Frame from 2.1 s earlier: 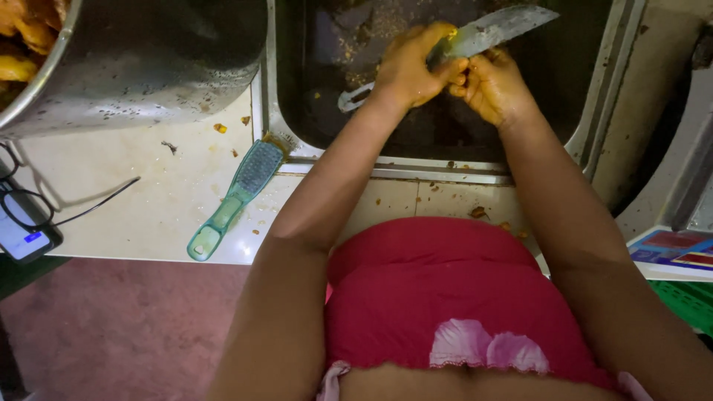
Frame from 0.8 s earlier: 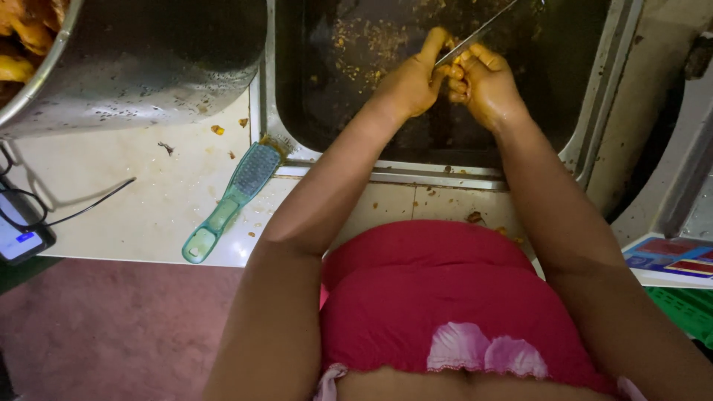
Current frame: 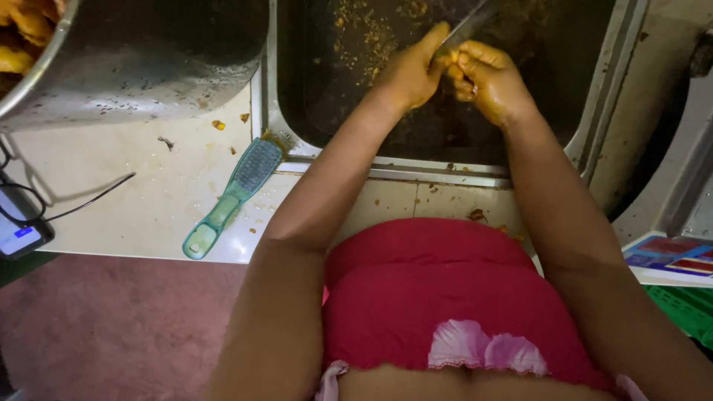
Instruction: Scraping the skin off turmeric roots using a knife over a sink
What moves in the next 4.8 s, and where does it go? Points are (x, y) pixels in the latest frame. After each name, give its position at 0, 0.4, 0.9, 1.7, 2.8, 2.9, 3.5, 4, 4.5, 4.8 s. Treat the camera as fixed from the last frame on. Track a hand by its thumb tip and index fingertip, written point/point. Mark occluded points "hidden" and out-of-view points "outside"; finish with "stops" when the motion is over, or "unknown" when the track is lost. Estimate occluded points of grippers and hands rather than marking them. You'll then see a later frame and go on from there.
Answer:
large steel kitchen knife: (459, 35) (461, 35) (460, 29) (438, 23) (450, 25) (447, 22) (454, 29) (448, 27) (442, 23) (459, 33)
small turmeric root: (456, 58) (465, 51) (463, 50) (455, 37) (460, 44) (462, 35) (456, 54) (453, 46) (449, 50) (460, 52)
left hand: (442, 60)/(444, 23) (445, 59)/(453, 27) (445, 58)/(457, 25) (437, 46)/(430, 24) (439, 55)/(441, 20) (438, 54)/(442, 21) (440, 61)/(445, 37) (432, 58)/(442, 34) (436, 52)/(437, 19) (442, 62)/(450, 32)
right hand: (455, 55)/(453, 58) (465, 47)/(469, 52) (466, 48)/(467, 49) (461, 39)/(454, 39) (460, 47)/(467, 35) (462, 43)/(466, 32) (458, 50)/(454, 51) (458, 51)/(455, 54) (457, 53)/(453, 46) (460, 48)/(458, 53)

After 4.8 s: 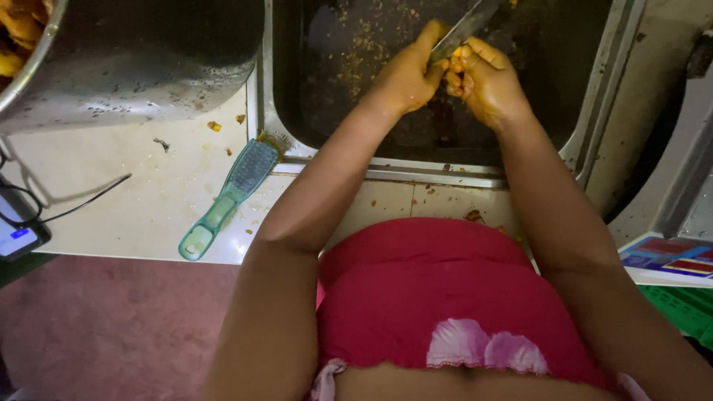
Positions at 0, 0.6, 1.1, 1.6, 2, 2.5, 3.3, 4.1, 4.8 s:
large steel kitchen knife: (457, 36) (454, 31) (458, 37) (467, 40) (442, 26) (465, 33) (453, 31) (463, 52) (441, 25)
left hand: (440, 64)/(448, 34) (440, 59)/(449, 31) (441, 64)/(452, 30) (445, 68)/(453, 28) (428, 46)/(433, 25) (440, 66)/(445, 42) (434, 65)/(439, 34) (431, 78)/(453, 48) (424, 59)/(439, 28)
right hand: (458, 50)/(456, 55) (465, 49)/(463, 45) (464, 49)/(464, 51) (459, 50)/(452, 39) (461, 49)/(452, 43) (453, 49)/(456, 56) (444, 60)/(443, 58) (463, 66)/(451, 64) (456, 61)/(451, 75)

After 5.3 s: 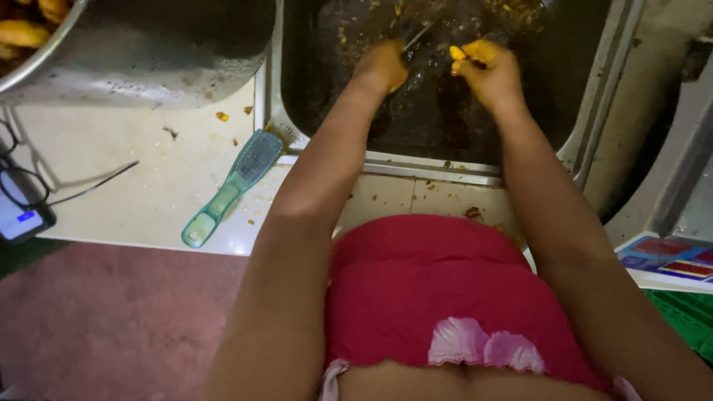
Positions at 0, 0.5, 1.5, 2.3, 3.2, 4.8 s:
large steel kitchen knife: (412, 42) (428, 33) (439, 28) (447, 34) (458, 39) (401, 55)
left hand: (398, 72)/(404, 60) (423, 56)/(434, 45) (430, 59)/(437, 55) (443, 68)/(454, 56) (441, 64)/(453, 43) (400, 65)/(397, 55)
right hand: (454, 63)/(458, 52) (444, 67)/(445, 58) (449, 61)/(456, 60) (454, 59)/(465, 56) (456, 57)/(453, 55) unknown

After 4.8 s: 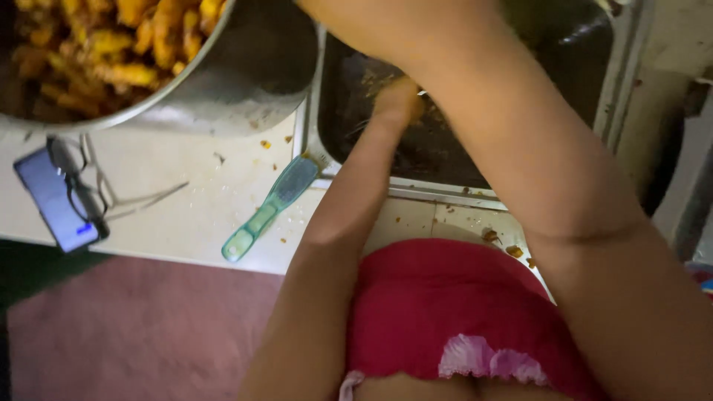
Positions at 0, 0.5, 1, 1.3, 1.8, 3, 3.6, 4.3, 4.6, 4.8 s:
large steel kitchen knife: (421, 94) (394, 28) (412, 23) (414, 31) (431, 49) (417, 82) (428, 77) (452, 80) (425, 101) (427, 70)
handful of small turmeric pieces: hidden hidden hidden hidden (464, 110) hidden (446, 118) (458, 114) (453, 103) (449, 96)
left hand: (420, 102)/(417, 93) (403, 40)/(405, 25) (417, 41)/(419, 30) (418, 45)/(422, 39) (439, 73)/(444, 62) (413, 103)/(401, 98) (440, 106)/(436, 99) (454, 117)/(450, 96) (421, 118)/(416, 95) (441, 95)/(433, 85)

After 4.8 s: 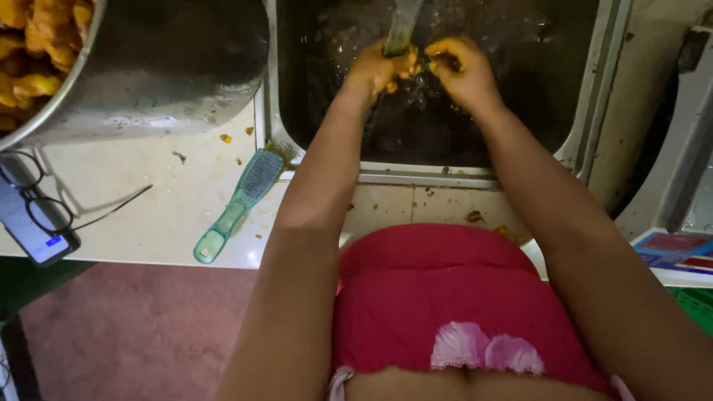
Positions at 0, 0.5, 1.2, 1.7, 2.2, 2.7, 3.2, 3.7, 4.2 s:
large steel kitchen knife: (400, 33) (406, 45) (397, 40) (434, 14) (450, 17) (466, 18) (458, 17) (437, 2) (437, 11)
handful of small turmeric pieces: (424, 61) (429, 58) (423, 80) (430, 74) (444, 72) (457, 67) (446, 65) (441, 51) (443, 52)
left hand: (417, 60)/(407, 50) (427, 61)/(423, 59) (418, 59)/(417, 51) (438, 55)/(437, 49) (448, 50)/(456, 38) (450, 62)/(450, 25) (449, 75)/(444, 49) (428, 43)/(430, 31) (425, 51)/(431, 38)
right hand: (435, 69)/(427, 56) (426, 63)/(434, 53) (422, 69)/(425, 68) (427, 68)/(425, 63) (438, 53)/(439, 45) (456, 44)/(448, 45) (448, 48)/(440, 50) (446, 42)/(444, 27) (446, 43)/(444, 33)

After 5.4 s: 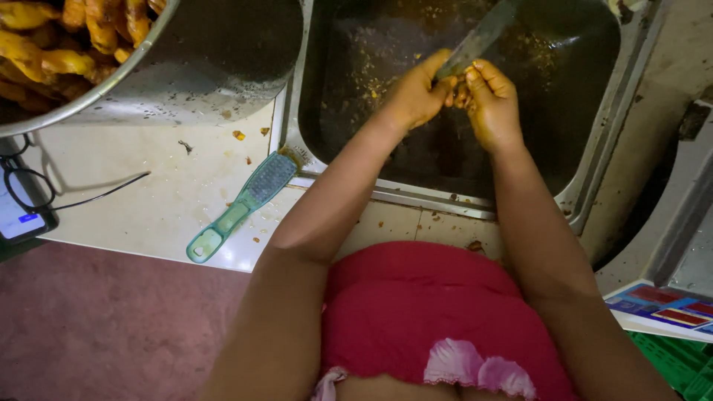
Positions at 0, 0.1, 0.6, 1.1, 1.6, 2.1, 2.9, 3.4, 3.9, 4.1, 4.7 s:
large steel kitchen knife: (470, 47) (472, 53) (472, 52) (470, 48) (466, 41) (468, 46) (468, 45) (480, 64) (469, 52) (476, 58) (471, 51)
left hand: (450, 79)/(460, 58) (452, 83)/(464, 62) (450, 85)/(461, 60) (447, 83)/(461, 59) (449, 81)/(453, 53) (460, 87)/(444, 48) (466, 89)/(450, 48) (460, 91)/(462, 63) (466, 88)/(451, 51) (465, 89)/(460, 57) (465, 86)/(450, 50)
right hand: (467, 71)/(462, 73) (469, 71)/(470, 75) (471, 71)/(465, 56) (474, 69)/(467, 57) (469, 77)/(460, 67) (470, 77)/(463, 71) (467, 80)/(463, 75) (466, 85)/(473, 86) (472, 78)/(472, 76) (475, 79)/(476, 81) (482, 70)/(474, 75)

